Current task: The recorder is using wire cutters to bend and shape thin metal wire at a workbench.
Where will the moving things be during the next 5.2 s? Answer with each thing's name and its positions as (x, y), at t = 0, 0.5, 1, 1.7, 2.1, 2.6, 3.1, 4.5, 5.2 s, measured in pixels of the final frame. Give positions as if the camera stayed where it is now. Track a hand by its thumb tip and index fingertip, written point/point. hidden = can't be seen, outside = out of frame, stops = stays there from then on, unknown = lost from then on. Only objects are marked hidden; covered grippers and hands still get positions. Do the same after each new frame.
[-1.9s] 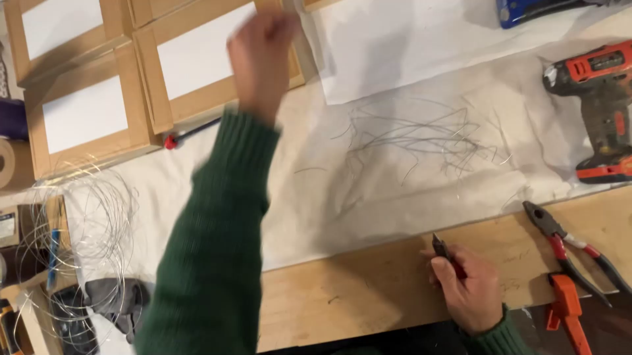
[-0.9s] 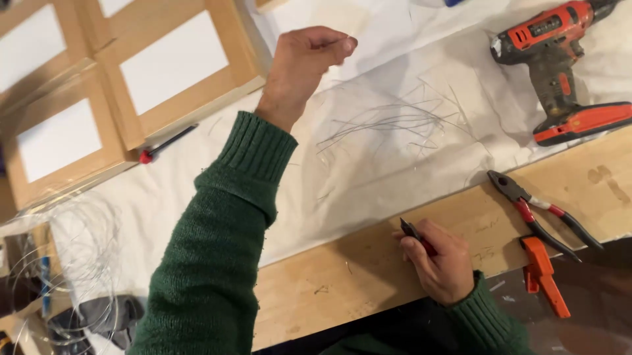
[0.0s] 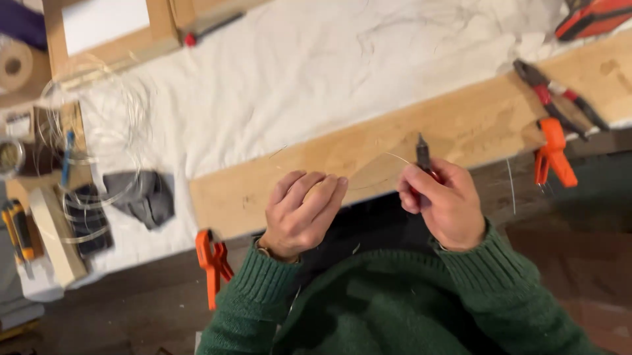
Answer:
small red-handled wire cutters: (425, 162) (389, 218) (407, 230) (388, 304) (391, 299) (391, 294) (403, 290) (395, 292) (390, 307)
length of thin silver wire: (367, 185) (332, 262) (335, 287) (350, 306) (361, 298) (365, 304) (354, 275) (378, 315) (273, 271)
left hand: (332, 192)/(339, 177) (304, 276)/(309, 267) (333, 287)/(326, 285) (342, 308)/(334, 309) (351, 332)/(340, 316) (347, 327)/(348, 313) (358, 304)/(351, 298) (367, 334)/(352, 328) (361, 339)/(350, 336)
right hand: (414, 169)/(406, 177) (370, 231)/(377, 230) (401, 235)/(383, 233) (367, 311)/(359, 294) (373, 300)/(377, 294) (380, 297)/(383, 290) (383, 288)/(391, 288) (390, 314)/(374, 286) (375, 319)/(370, 303)

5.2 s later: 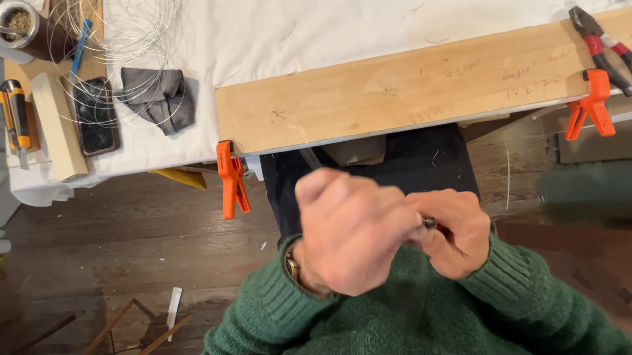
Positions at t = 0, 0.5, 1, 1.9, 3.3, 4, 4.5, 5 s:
small red-handled wire cutters: (431, 224) (437, 234) (434, 208) (428, 203) (437, 224) (417, 222) (425, 223) (417, 219)
length of thin silver wire: (314, 163) (403, 196) (394, 206) (412, 194) (390, 222) (393, 187) (399, 218) (385, 184)
left hand: (412, 226)/(410, 209) (434, 247)/(410, 211) (385, 216)/(388, 197) (390, 195)/(399, 183) (385, 236)/(390, 212) (384, 208)/(388, 191) (389, 216)/(387, 207) (375, 211)/(385, 189)
right hand: (415, 231)/(405, 225) (427, 242)/(398, 233) (416, 218)/(427, 207) (434, 200)/(422, 216) (424, 236)/(424, 228) (435, 217)/(409, 250) (424, 225)/(418, 231) (432, 219)/(406, 249)

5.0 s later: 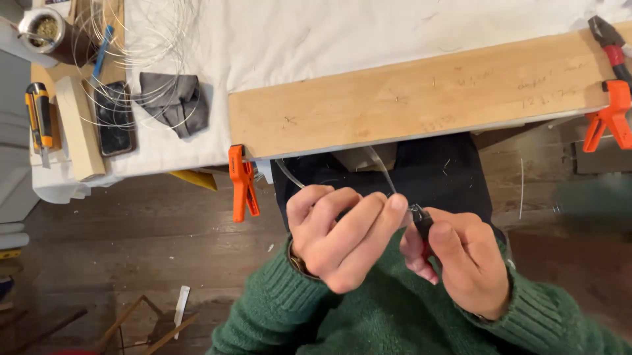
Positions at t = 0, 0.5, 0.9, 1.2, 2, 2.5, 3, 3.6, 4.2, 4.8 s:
small red-handled wire cutters: (424, 225) (431, 228) (424, 220) (424, 218) (439, 230) (432, 234) (474, 207) (401, 195) (413, 220) (425, 228)
length of thin silver wire: (392, 189) (404, 223) (406, 208) (401, 188) (405, 213) (403, 227) (391, 211) (376, 196) (371, 213) (395, 213)
left hand: (382, 215)/(392, 194) (371, 222)/(390, 212) (393, 209)/(387, 209) (397, 209)/(396, 186) (398, 223)/(413, 189) (408, 236)/(426, 204) (391, 221)/(399, 192) (362, 199)/(365, 189) (353, 215)/(352, 191) (384, 224)/(382, 207)
right hand: (439, 225)/(413, 255) (436, 224)/(427, 242) (427, 223)/(420, 245) (438, 216)/(414, 248) (428, 239)/(418, 226) (418, 238)/(413, 218) (443, 222)/(445, 210) (395, 199)/(390, 189) (421, 200)/(409, 195) (411, 230)/(400, 220)

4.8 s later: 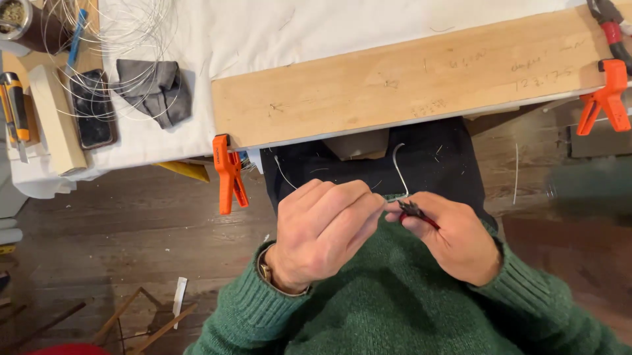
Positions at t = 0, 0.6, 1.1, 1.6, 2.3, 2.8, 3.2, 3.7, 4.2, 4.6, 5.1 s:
small red-handled wire cutters: (419, 214) (434, 216) (449, 205) (462, 195) (437, 206) (443, 206) (445, 199) (501, 152) (442, 211) (439, 208) (429, 200)
length of thin silver wire: (388, 200) (398, 213) (383, 197) (393, 181) (412, 197) (404, 185) (407, 174) (464, 129) (426, 220) (423, 201) (415, 168)
left hand: (376, 212)/(373, 195) (389, 218)/(383, 205) (344, 192)/(354, 196) (305, 201)/(276, 171) (406, 208)/(399, 191) (402, 196)/(390, 178) (407, 210)/(406, 191) (297, 220)/(296, 216) (410, 218)/(420, 193) (418, 207)/(415, 199) (398, 211)/(410, 171)
right hand: (405, 217)/(394, 207) (407, 224)/(402, 202) (420, 215)/(422, 210) (439, 190)/(449, 190) (422, 209)/(425, 199) (422, 202)/(426, 203) (425, 190)/(431, 190) (475, 153)/(475, 162) (434, 223)/(412, 212) (419, 207)/(421, 199) (430, 210)/(411, 225)

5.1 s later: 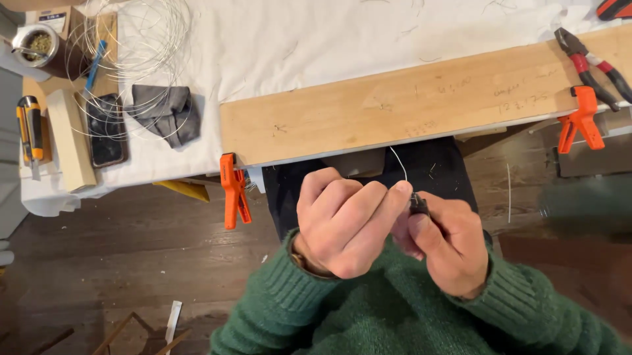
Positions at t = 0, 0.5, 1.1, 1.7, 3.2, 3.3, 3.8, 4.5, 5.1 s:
small red-handled wire cutters: (420, 208) (414, 211) (411, 209) (416, 216) (407, 200) (414, 202) (413, 217) (409, 204) (412, 210)
length of thin silver wire: (405, 177) (394, 208) (389, 181) (393, 216) (391, 191) (379, 192) (391, 217) (394, 198) (377, 204)
left hand: (391, 218)/(400, 179) (377, 212)/(379, 195) (390, 202)/(383, 182) (383, 221)/(381, 200) (381, 196)/(373, 194) (382, 194)/(362, 178) (383, 214)/(384, 203) (383, 201)/(379, 200) (384, 210)/(369, 178)
right hand: (420, 217)/(404, 233) (409, 213)/(410, 225) (421, 215)/(403, 236) (409, 222)/(409, 219) (409, 206)/(403, 224) (417, 205)/(403, 226) (407, 218)/(413, 215) (406, 210)/(406, 222) (411, 211)/(408, 225)

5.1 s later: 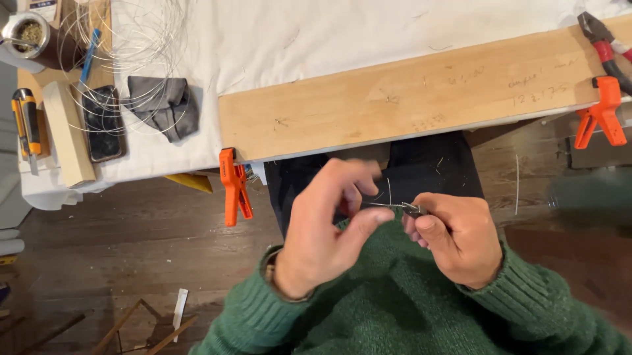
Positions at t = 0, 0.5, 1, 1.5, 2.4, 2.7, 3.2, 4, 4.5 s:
small red-handled wire cutters: (418, 211) (430, 207) (415, 222) (401, 232) (415, 181) (436, 154) (435, 156) (485, 109) (475, 103)
length of thin silver wire: (380, 205) (380, 205) (392, 210) (384, 226) (349, 184) (364, 156) (401, 139) (403, 100) (396, 90)
left hand: (388, 214)/(373, 180) (378, 213)/(373, 176) (388, 220)/(393, 188) (382, 235)/(389, 200) (401, 226)/(395, 216) (399, 185)/(385, 147) (394, 131)/(391, 118) (330, 110)/(331, 103) (330, 100)/(331, 98)
right hand: (416, 213)/(413, 226) (412, 209)/(406, 201) (397, 231)/(391, 216) (389, 243)/(382, 221) (394, 187)/(398, 190) (421, 161)/(418, 168) (421, 160)/(412, 157) (477, 108)/(467, 128) (472, 97)/(464, 124)

